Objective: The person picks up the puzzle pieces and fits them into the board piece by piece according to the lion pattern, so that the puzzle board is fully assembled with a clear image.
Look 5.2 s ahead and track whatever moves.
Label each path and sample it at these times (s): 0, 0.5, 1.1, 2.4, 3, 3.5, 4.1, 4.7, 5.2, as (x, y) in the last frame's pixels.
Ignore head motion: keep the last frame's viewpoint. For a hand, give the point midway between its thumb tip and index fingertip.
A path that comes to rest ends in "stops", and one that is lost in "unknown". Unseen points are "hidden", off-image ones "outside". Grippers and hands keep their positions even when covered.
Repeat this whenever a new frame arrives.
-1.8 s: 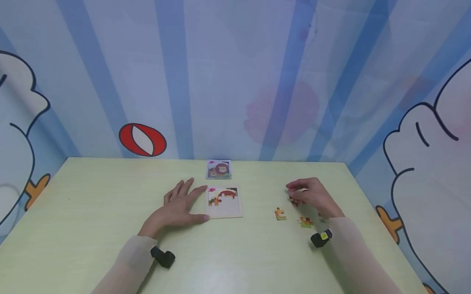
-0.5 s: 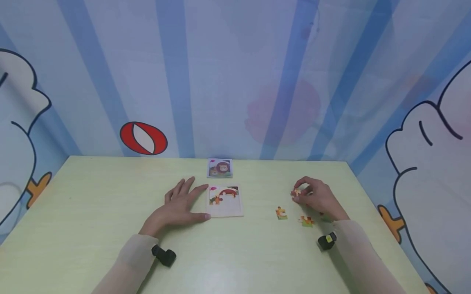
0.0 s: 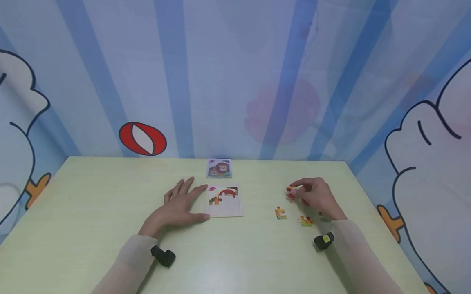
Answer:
red lion mane puzzle piece: (291, 193) (280, 188) (269, 186) (233, 192) (225, 196) stops
right hand: (286, 186) (275, 182) (265, 180) (233, 187) (225, 191) (224, 192) (224, 190) (226, 189) (234, 185)

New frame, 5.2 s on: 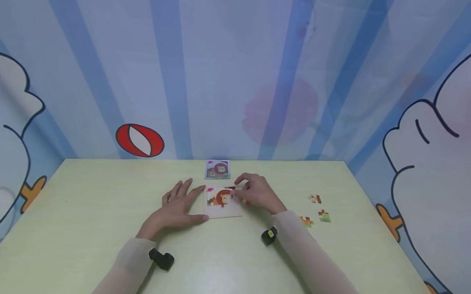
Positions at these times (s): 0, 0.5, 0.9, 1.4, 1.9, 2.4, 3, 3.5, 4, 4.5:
lion face puzzle piece: (315, 199) (315, 199) (315, 199) (315, 199) (315, 199) (315, 198) (304, 195) (279, 192) (259, 192) (246, 195)
right hand: (233, 186) (252, 184) (270, 184) (293, 187) (308, 191) (310, 194) (300, 190) (279, 186) (259, 187) (246, 188)

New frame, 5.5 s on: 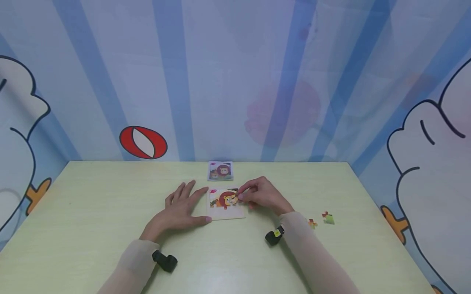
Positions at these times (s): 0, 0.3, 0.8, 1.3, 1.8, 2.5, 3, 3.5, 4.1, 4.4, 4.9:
right hand: (237, 192) (235, 193) (234, 193) (235, 195) (235, 194) (256, 190) (275, 198) (281, 203) (278, 208) (278, 207) (278, 201)

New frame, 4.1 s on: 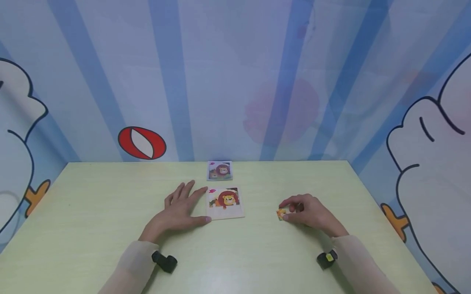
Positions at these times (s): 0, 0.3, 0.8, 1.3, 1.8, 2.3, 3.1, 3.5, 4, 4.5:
orange and green corner puzzle piece: (283, 214) (283, 213) (282, 209) (274, 197) (263, 190) (249, 186) (225, 197) (219, 204) (215, 209) (215, 210)
right hand: (277, 207) (278, 206) (278, 200) (269, 189) (259, 183) (245, 180) (223, 187) (218, 195) (215, 201) (214, 202)

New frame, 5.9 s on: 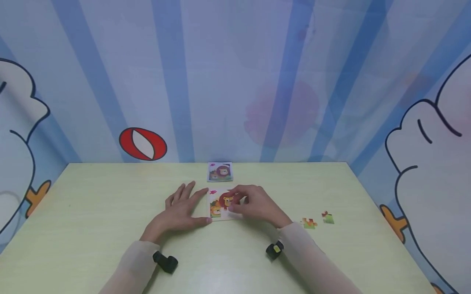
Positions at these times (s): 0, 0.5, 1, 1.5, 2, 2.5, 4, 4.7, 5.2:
yellow and green edge puzzle piece: (309, 223) (309, 223) (309, 223) (309, 223) (309, 223) (309, 221) (266, 204) (244, 205) (233, 208)
right hand: (229, 199) (253, 203) (274, 204) (294, 208) (302, 214) (301, 215) (261, 198) (242, 199) (233, 201)

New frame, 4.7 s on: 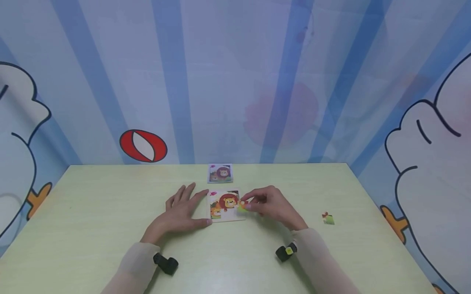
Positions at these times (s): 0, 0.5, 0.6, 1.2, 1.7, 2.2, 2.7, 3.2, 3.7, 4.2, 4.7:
yellow and green edge puzzle piece: (244, 207) (233, 210) (231, 210) (227, 212) stops
right hand: (242, 200) (234, 202) (232, 202) (227, 204) (228, 203) (230, 203) (232, 198) (252, 191) (274, 193) (295, 198) (310, 205)

